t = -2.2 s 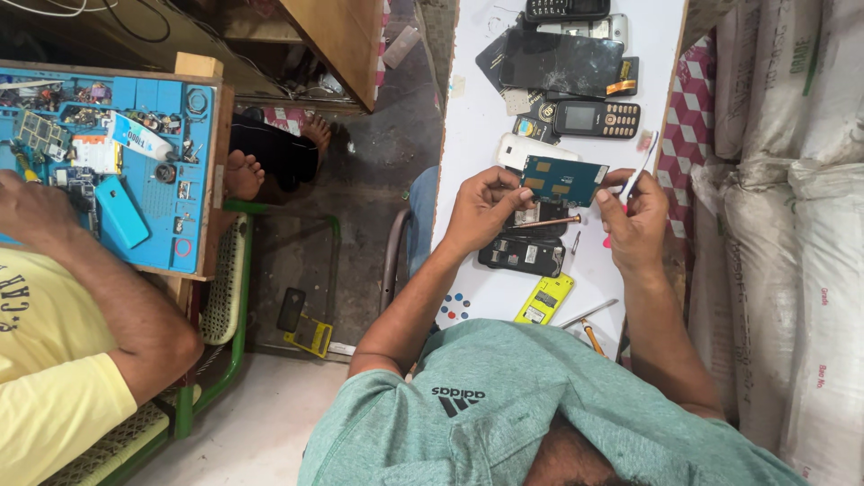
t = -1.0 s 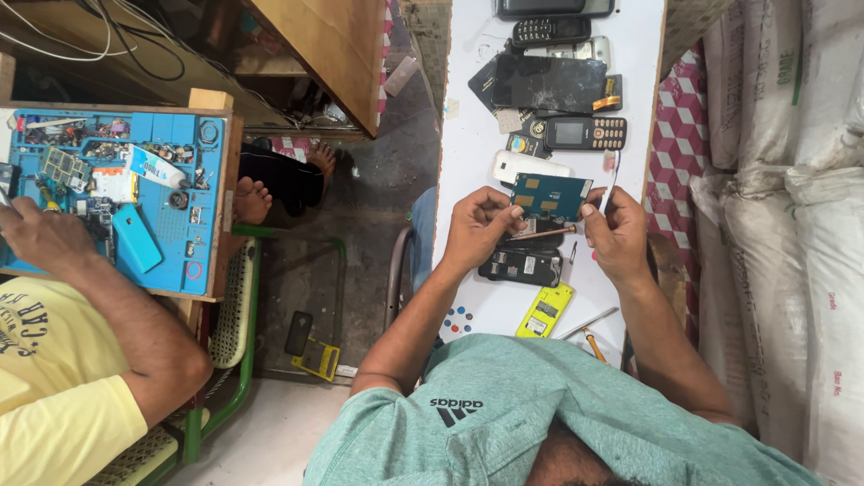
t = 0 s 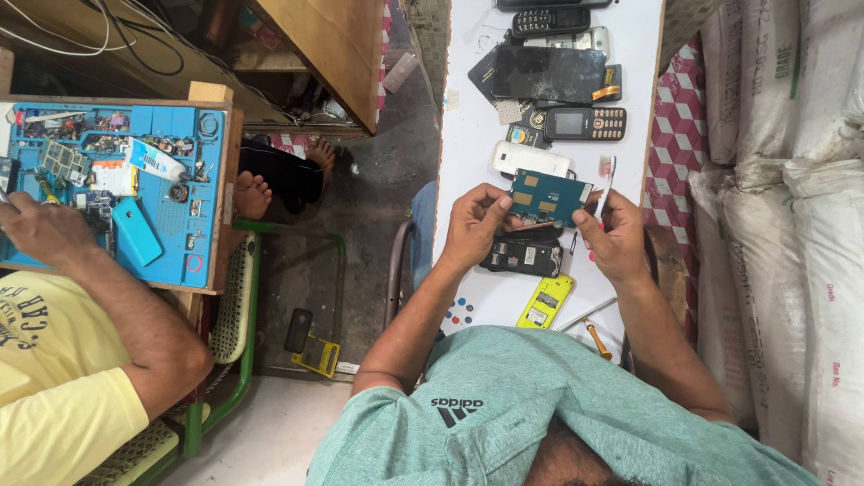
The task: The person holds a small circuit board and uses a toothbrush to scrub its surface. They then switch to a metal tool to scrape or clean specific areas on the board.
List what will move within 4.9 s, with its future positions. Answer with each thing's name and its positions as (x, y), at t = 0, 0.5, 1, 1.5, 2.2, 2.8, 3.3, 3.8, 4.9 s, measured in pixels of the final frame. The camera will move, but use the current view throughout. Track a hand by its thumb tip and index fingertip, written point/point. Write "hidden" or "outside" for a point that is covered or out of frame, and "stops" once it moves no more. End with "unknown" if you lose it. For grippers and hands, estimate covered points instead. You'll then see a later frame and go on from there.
pink and white toothbrush: (602, 204) (608, 208) (597, 217) (601, 213) (585, 219) (580, 218) (581, 220) (589, 219) (608, 209)
left hand: (508, 200)/(511, 204) (516, 202)/(514, 199) (509, 195)/(511, 195) (511, 197)/(511, 190) (509, 193)/(508, 183) (504, 187)/(504, 179) (505, 186)/(504, 183) (507, 188)/(508, 186) (512, 196)/(514, 196)
right hand: (577, 213)/(583, 210) (582, 214)/(589, 211) (568, 232)/(574, 219) (573, 226)/(577, 209) (556, 234)/(565, 222) (550, 231)/(559, 217) (552, 232)/(558, 219) (559, 231)/(566, 220) (577, 218)/(585, 205)

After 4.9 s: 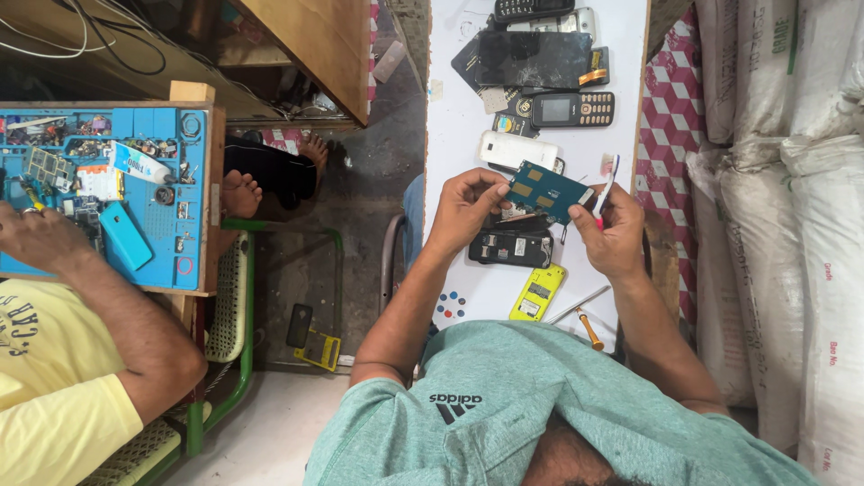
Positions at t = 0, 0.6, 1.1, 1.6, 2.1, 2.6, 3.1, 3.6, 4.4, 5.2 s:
left hand: (505, 188)/(507, 187) (510, 197)/(517, 193) (508, 192)/(515, 190) (502, 184)/(507, 173) (516, 196)/(513, 163) (526, 217)/(519, 162) (522, 218)/(517, 172) (523, 220)/(517, 174) (524, 217)/(516, 175) (521, 225)/(510, 181)
right hand: (571, 208)/(579, 195) (579, 204)/(588, 195) (577, 199)/(588, 190) (570, 205)/(577, 194) (566, 207)/(573, 195) (564, 211)/(573, 177) (561, 215)/(566, 184) (561, 216)/(564, 186) (563, 214)/(569, 185) (557, 221)/(561, 191)

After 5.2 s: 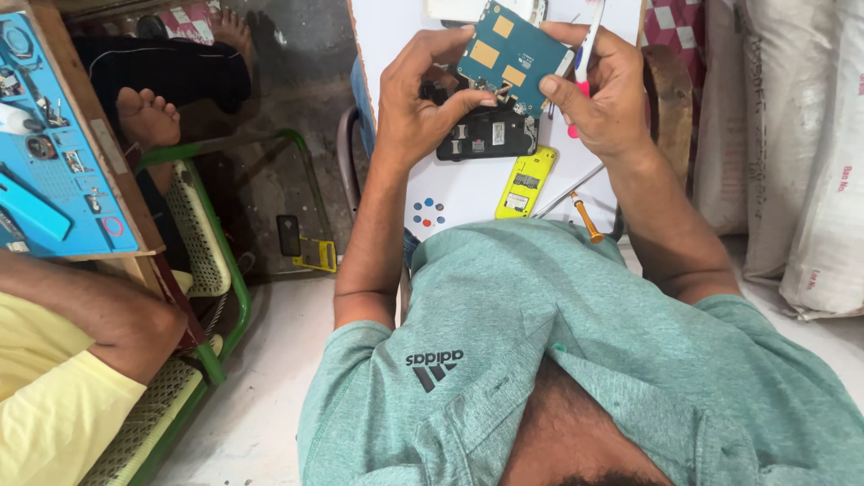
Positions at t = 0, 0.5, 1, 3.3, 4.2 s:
teal circuit board: (514, 57) (510, 67) (511, 70) (461, 127) hidden
pink and white toothbrush: (587, 51) (579, 67) (580, 69) hidden hidden
metal tweezers: (570, 190) (570, 190) (570, 190) (570, 190) (612, 131)
left hand: (494, 97)/(470, 33) (498, 115)/(467, 21) (494, 114)/(475, 24) (450, 101)/(439, 115) unknown
right hand: (543, 82)/(547, 33) (543, 86)/(543, 40) (537, 86)/(541, 41) (608, 181)/(601, 179) (590, 126)/(593, 113)

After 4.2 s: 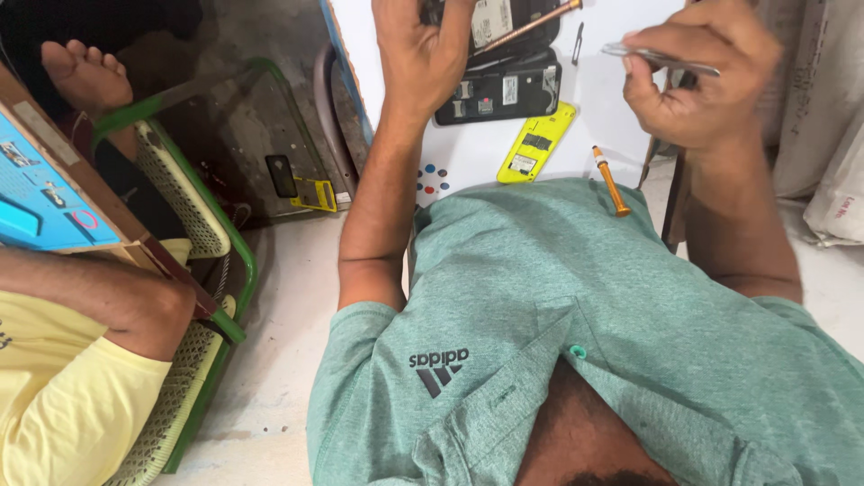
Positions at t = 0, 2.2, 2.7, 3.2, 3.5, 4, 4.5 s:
metal tweezers: (661, 59) hidden hidden outside outside outside outside

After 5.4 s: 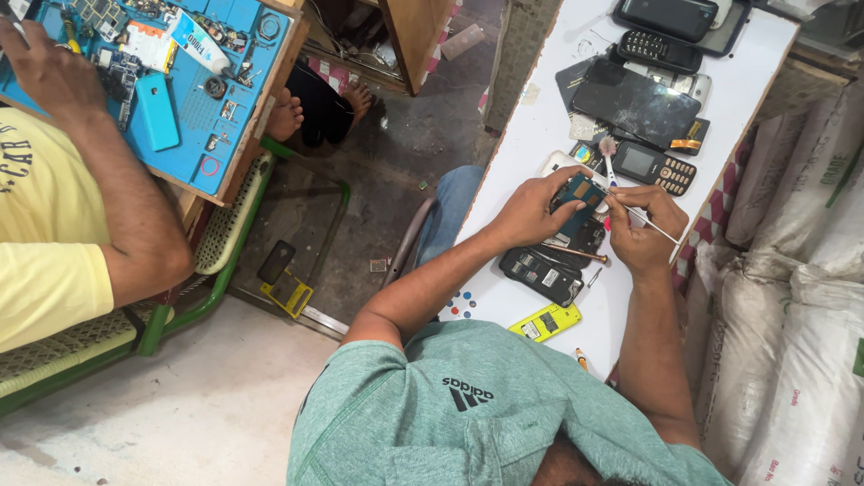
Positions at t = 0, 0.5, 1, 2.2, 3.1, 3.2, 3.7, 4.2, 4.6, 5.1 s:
metal tweezers: (639, 213) (634, 218) (634, 220) (650, 214) (646, 215) (646, 215) (645, 215) (643, 216) (629, 217) (633, 239)
left hand: (579, 206)/(588, 169) (580, 205)/(588, 169) (581, 204)/(590, 170) (582, 202)/(591, 172) (581, 200)/(589, 171) (582, 199)/(589, 169) (581, 200)/(589, 171) (582, 201)/(588, 174) (575, 205)/(579, 181) (575, 211)/(577, 190)
right hand: (610, 194)/(622, 198) (606, 196)/(619, 198) (604, 199)/(616, 198) (613, 199)/(625, 193) (611, 200)/(621, 196) (611, 200)/(623, 196) (609, 201)/(620, 196) (611, 200)/(620, 197) (605, 205)/(612, 206) (596, 217)/(598, 218)

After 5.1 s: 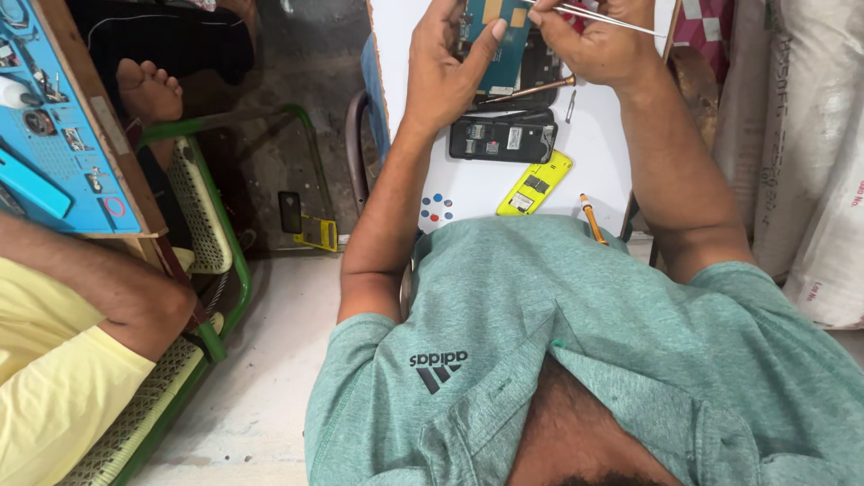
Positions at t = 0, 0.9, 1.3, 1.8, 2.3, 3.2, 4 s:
teal circuit board: (497, 40) (502, 36) (507, 33) (489, 25) stops
metal tweezers: (602, 18) (592, 9) (597, 2) (583, 2) (572, 4) outside outside
left hand: (501, 25)/outside (508, 28)/outside (511, 15)/outside (498, 4)/outside outside stops
right hand: (540, 11)/(542, 13) (547, 1)/(557, 5) outside outside outside outside outside

